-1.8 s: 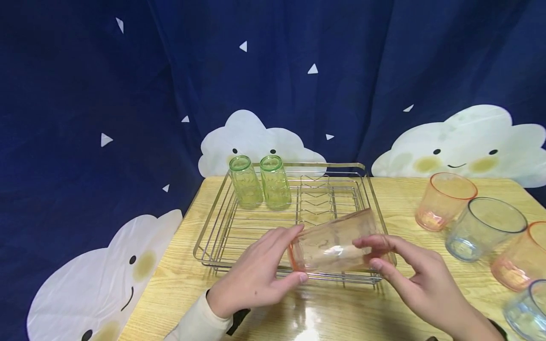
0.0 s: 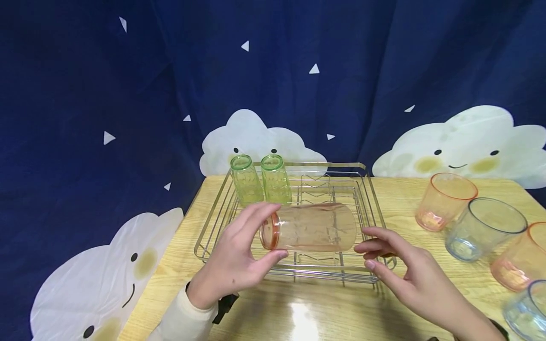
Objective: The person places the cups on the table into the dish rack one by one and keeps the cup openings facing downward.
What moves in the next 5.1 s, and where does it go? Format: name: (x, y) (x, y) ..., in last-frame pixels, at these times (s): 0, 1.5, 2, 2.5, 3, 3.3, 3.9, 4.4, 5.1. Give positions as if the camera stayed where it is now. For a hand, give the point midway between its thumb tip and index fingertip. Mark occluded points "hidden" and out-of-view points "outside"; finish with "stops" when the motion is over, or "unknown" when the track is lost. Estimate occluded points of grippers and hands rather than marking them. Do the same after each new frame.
tall translucent pink cup: (311, 228) (259, 211) (252, 211) (251, 210) (248, 209) (247, 209) (247, 204) stops
left hand: (287, 229) (249, 199) (246, 196) (246, 195) (245, 194) (245, 194) (243, 186) stops
right hand: (365, 248) (376, 254) (376, 256) (376, 257) (377, 257) (376, 258) (377, 261) (376, 263) (376, 266)

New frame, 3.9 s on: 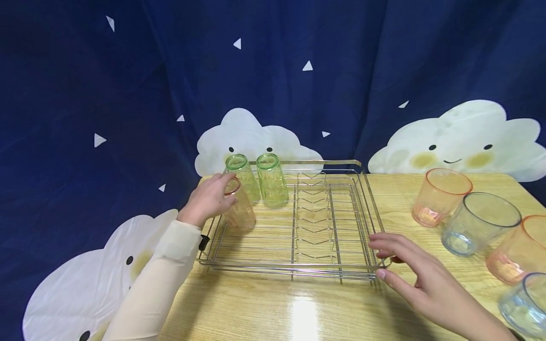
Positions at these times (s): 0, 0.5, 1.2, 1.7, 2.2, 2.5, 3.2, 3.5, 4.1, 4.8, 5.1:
left hand: (239, 186) (237, 183) (236, 183) (232, 181) (246, 184) (252, 191) (262, 207) (272, 215) (282, 224) stops
right hand: (373, 258) (372, 261) (372, 264) (380, 262) (380, 261) (383, 260) (409, 244) (415, 240) (417, 229) (428, 212) (431, 208)

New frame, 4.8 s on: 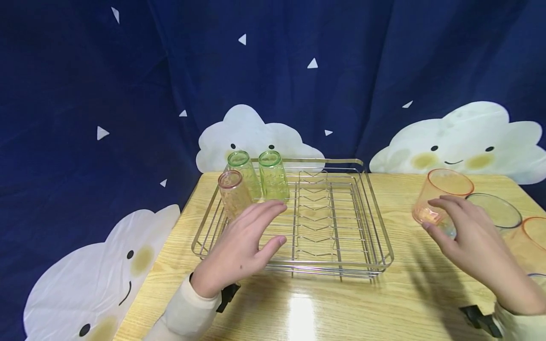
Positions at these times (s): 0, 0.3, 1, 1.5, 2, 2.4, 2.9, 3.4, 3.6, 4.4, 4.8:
right hand: (430, 212) (433, 208) (435, 196) (432, 196) (433, 198) (432, 212) (420, 215) (418, 213) (420, 212) (430, 205) (430, 203)

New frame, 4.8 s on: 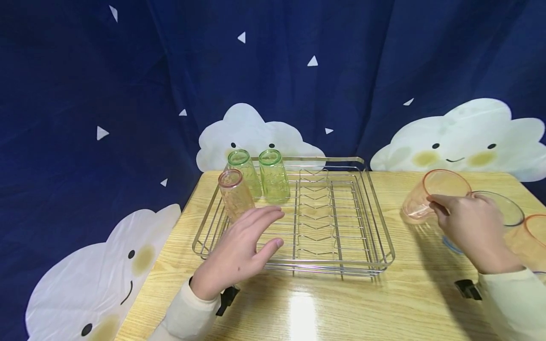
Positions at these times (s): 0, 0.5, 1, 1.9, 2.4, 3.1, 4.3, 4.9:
tall translucent pink cup: (435, 196) (437, 188) (439, 184) (436, 188) (434, 191) (424, 196) (388, 209) (373, 215)
right hand: (432, 201) (438, 196) (445, 198) (447, 201) (452, 205) (444, 212) (421, 227) (403, 231)

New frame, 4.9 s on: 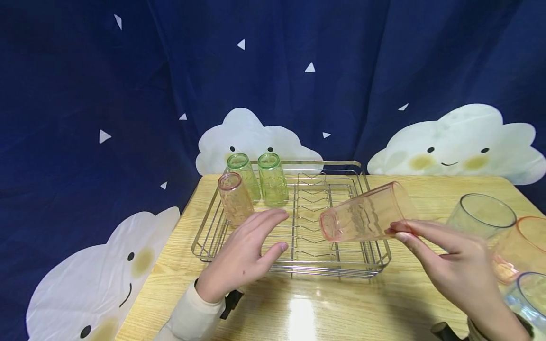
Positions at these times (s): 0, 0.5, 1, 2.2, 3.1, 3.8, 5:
tall translucent pink cup: (369, 215) (351, 219) (340, 222) (331, 225) (327, 221) (304, 209) (276, 199)
left hand: (290, 229) (291, 230) (294, 231) (303, 234) (297, 228) (276, 218) (262, 196)
right hand: (398, 230) (386, 233) (376, 234) (369, 236) (367, 235) (370, 236) (379, 239)

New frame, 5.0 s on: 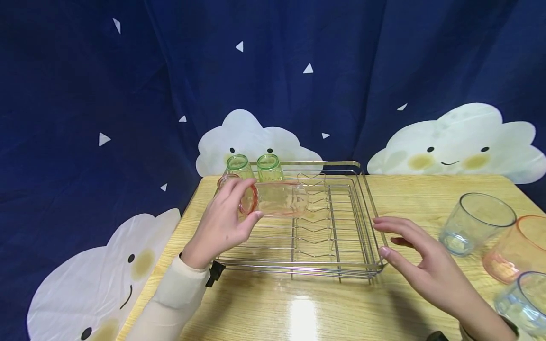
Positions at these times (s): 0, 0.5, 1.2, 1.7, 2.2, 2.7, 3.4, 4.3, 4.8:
left hand: (261, 197) (268, 189) (270, 182) (273, 182) (274, 184) (274, 182) (275, 184) (272, 182) (272, 180)

